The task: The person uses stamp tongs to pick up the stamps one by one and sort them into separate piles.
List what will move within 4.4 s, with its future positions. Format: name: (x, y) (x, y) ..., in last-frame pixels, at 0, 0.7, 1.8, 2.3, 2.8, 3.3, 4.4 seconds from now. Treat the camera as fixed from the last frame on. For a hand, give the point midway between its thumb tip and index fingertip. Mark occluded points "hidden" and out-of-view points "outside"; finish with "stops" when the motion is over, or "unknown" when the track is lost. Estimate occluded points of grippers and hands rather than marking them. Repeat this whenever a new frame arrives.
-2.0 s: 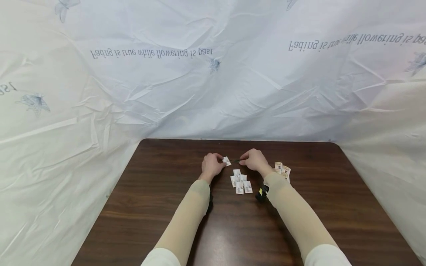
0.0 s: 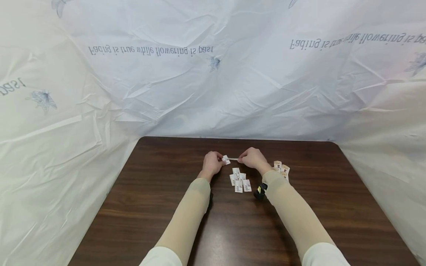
metal stamp tongs: (234, 159) (234, 161) (234, 162) (234, 161) (237, 161) (239, 171) (245, 188)
white postage stamp: (226, 160) (226, 160) (226, 159) (225, 158) (226, 157) (228, 168) (233, 191)
right hand: (240, 161) (238, 161) (238, 162) (238, 163) (240, 163) (243, 173) (252, 190)

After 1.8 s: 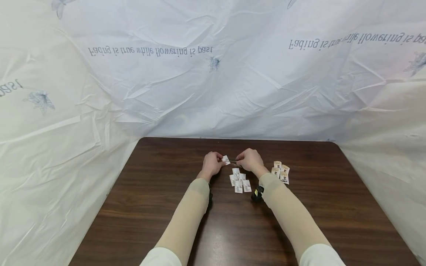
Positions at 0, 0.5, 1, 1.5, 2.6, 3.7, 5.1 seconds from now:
metal stamp tongs: (234, 162) (234, 161) (236, 161) (239, 171) (245, 188) (254, 178) (311, 169)
white postage stamp: (226, 160) (225, 158) (226, 157) (228, 168) (232, 191) stops
left hand: (225, 161) (225, 159) (223, 158) (222, 158) (222, 161) (217, 159) (205, 158)
right hand: (238, 162) (238, 163) (240, 163) (243, 173) (251, 190) (258, 181) (318, 175)

